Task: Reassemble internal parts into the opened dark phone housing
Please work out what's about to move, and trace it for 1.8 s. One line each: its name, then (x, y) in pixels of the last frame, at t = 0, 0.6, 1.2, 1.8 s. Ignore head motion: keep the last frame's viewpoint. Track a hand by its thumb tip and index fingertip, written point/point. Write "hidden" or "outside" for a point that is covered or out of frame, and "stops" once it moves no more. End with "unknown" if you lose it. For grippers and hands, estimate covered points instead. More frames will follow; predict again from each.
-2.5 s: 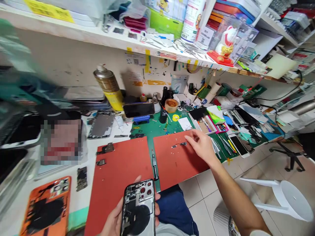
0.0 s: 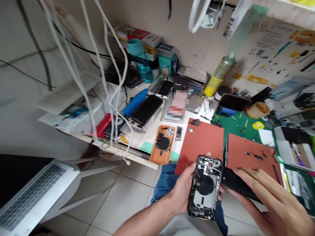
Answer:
small black dispenser bottle: (239, 183) (246, 184) (263, 187) (272, 119)
left hand: (195, 160)/(215, 160) (199, 162)/(210, 157) (201, 161)/(214, 155) (201, 158)/(206, 151)
right hand: (239, 191)/(233, 171) (243, 193)/(236, 172) (258, 198)/(256, 173) (263, 120)/(268, 119)

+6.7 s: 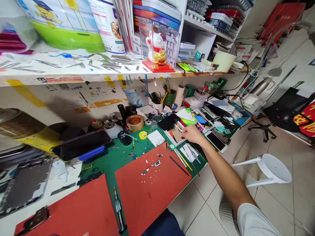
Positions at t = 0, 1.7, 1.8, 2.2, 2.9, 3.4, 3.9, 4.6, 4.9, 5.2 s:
metal tweezers: hidden hidden (214, 158) (183, 191) outside outside outside outside outside outside

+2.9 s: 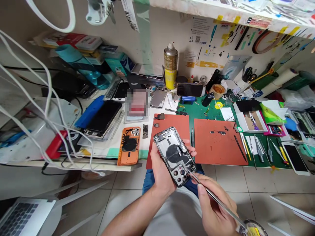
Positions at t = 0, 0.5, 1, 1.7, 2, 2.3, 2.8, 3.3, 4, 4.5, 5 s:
metal tweezers: (217, 199) (215, 202) (211, 202) (212, 198) (211, 196) (208, 193) (208, 188) (206, 190) (208, 198) (213, 203) (210, 204)
left hand: (157, 140)/(186, 141) (152, 141)/(184, 141) (152, 142)/(183, 140) (152, 141)/(185, 142) (153, 141)/(186, 143) (154, 141)/(186, 143) (158, 138)/(188, 144) (159, 138)/(189, 144) (160, 138)/(190, 144) (152, 140)/(182, 141) (148, 141)/(179, 141)
right hand: (201, 188)/(199, 183) (199, 187)/(196, 183) (198, 187)/(193, 182) (197, 183)/(192, 179) (196, 183)/(192, 179) (196, 181)/(191, 177) (196, 180)/(188, 177) (195, 182)/(186, 179) (196, 184)/(188, 182) (202, 191)/(198, 188) (196, 186)/(191, 183)

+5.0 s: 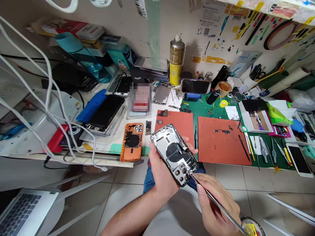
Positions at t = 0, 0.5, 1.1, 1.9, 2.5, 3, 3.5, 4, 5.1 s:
dark phone housing: (174, 155) (175, 154) (174, 153) (172, 152) (171, 151) (171, 151) (172, 149) (170, 149) (168, 149)
metal tweezers: (219, 205) (216, 203) (208, 206) (205, 204) (204, 203) (204, 202) (226, 194) (227, 156) (241, 150)
left hand: (153, 138)/(186, 140) (156, 138)/(186, 139) (153, 138)/(180, 138) (150, 139)/(176, 138) (149, 141)/(175, 137) (149, 139)/(176, 138) (148, 139)/(175, 134) (145, 139)/(174, 132) (143, 139)/(175, 132)
right hand: (203, 186)/(198, 183) (202, 185)/(197, 183) (197, 189)/(191, 185) (195, 185)/(191, 182) (194, 184)/(189, 180) (193, 183)/(190, 178) (211, 181)/(212, 176) (225, 161)/(222, 150) (238, 160)/(235, 152)

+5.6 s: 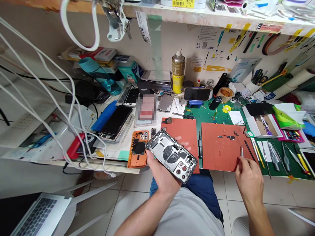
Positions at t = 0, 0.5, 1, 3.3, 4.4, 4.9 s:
dark phone housing: (171, 155) (171, 163) outside (108, 196) outside outside
red heat gun: hidden hidden outside (98, 195) outside (100, 226)
left hand: (148, 147)/(176, 139) (144, 155)/(170, 142) outside (111, 200)/(108, 189) outside outside
right hand: (239, 163)/(237, 157) (227, 168)/(227, 161) (140, 211)/(144, 199) (115, 205)/(120, 194) outside outside

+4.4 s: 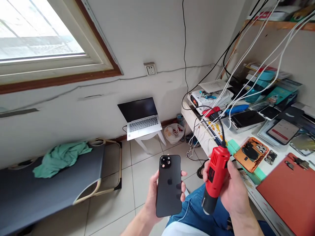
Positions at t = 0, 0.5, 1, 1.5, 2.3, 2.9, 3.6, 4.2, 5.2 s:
dark phone housing: (169, 186) (168, 181) (182, 182) (184, 179) (184, 179) (184, 179) (183, 178) stops
red heat gun: (215, 178) (249, 172) (235, 173) (236, 170) (235, 170) (232, 170) (231, 171) (232, 171) (224, 162)
left hand: (161, 168)/(184, 174) (159, 169)/(181, 173) (170, 172)/(191, 175) (172, 170)/(191, 173) (172, 170)/(191, 173) (171, 170)/(189, 171) (170, 171)/(189, 171) (171, 170)/(189, 171) (173, 170)/(187, 167)
right hand: (229, 159)/(210, 158) (253, 161)/(248, 155) (232, 163)/(232, 158) (234, 163)/(233, 156) (233, 163)/(232, 155) (230, 162)/(229, 156) (229, 162)/(229, 156) (229, 161)/(230, 156) (271, 179)/(230, 148)

